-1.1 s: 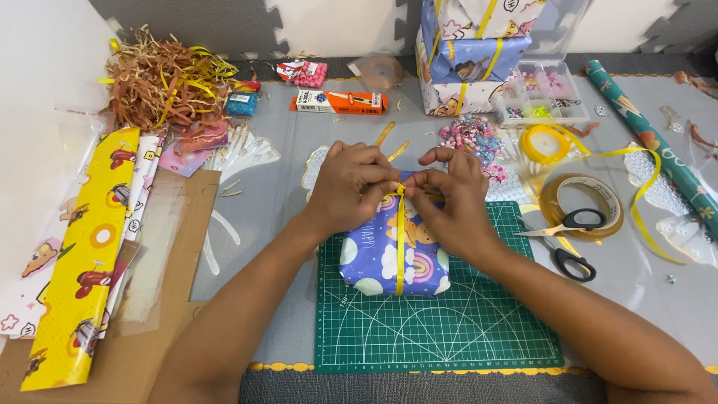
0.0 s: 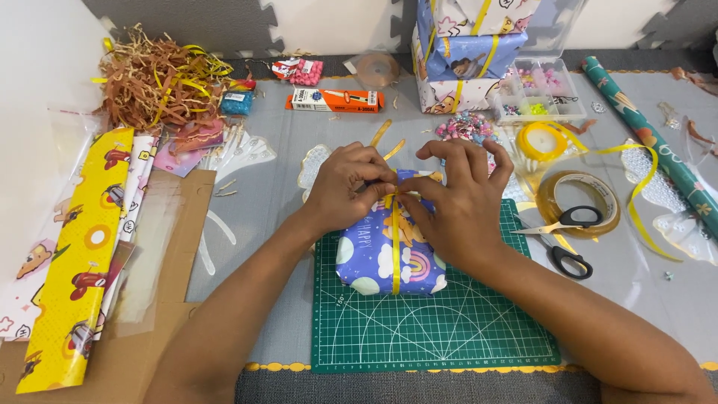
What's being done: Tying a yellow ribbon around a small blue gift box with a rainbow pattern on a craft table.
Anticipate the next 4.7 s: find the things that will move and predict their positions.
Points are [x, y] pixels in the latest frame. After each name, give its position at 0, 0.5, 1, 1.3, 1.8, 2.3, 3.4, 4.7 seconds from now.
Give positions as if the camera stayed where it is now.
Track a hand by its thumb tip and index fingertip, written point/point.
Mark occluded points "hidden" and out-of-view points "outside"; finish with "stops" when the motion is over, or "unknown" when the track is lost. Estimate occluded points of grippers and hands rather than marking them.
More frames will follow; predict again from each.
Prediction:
left hand: [395, 182]/[399, 183] [396, 182]/[401, 182] [395, 185]/[401, 182] [395, 183]/[400, 182] [393, 177]/[393, 183] [389, 170]/[393, 181] [391, 182]/[383, 150] [400, 229]/[409, 179]
right hand: [402, 188]/[405, 190] [406, 189]/[407, 191] [400, 196]/[406, 193] [406, 187]/[412, 189] [418, 188]/[420, 193] [411, 204]/[424, 212] [402, 206]/[414, 208] [433, 230]/[435, 175]

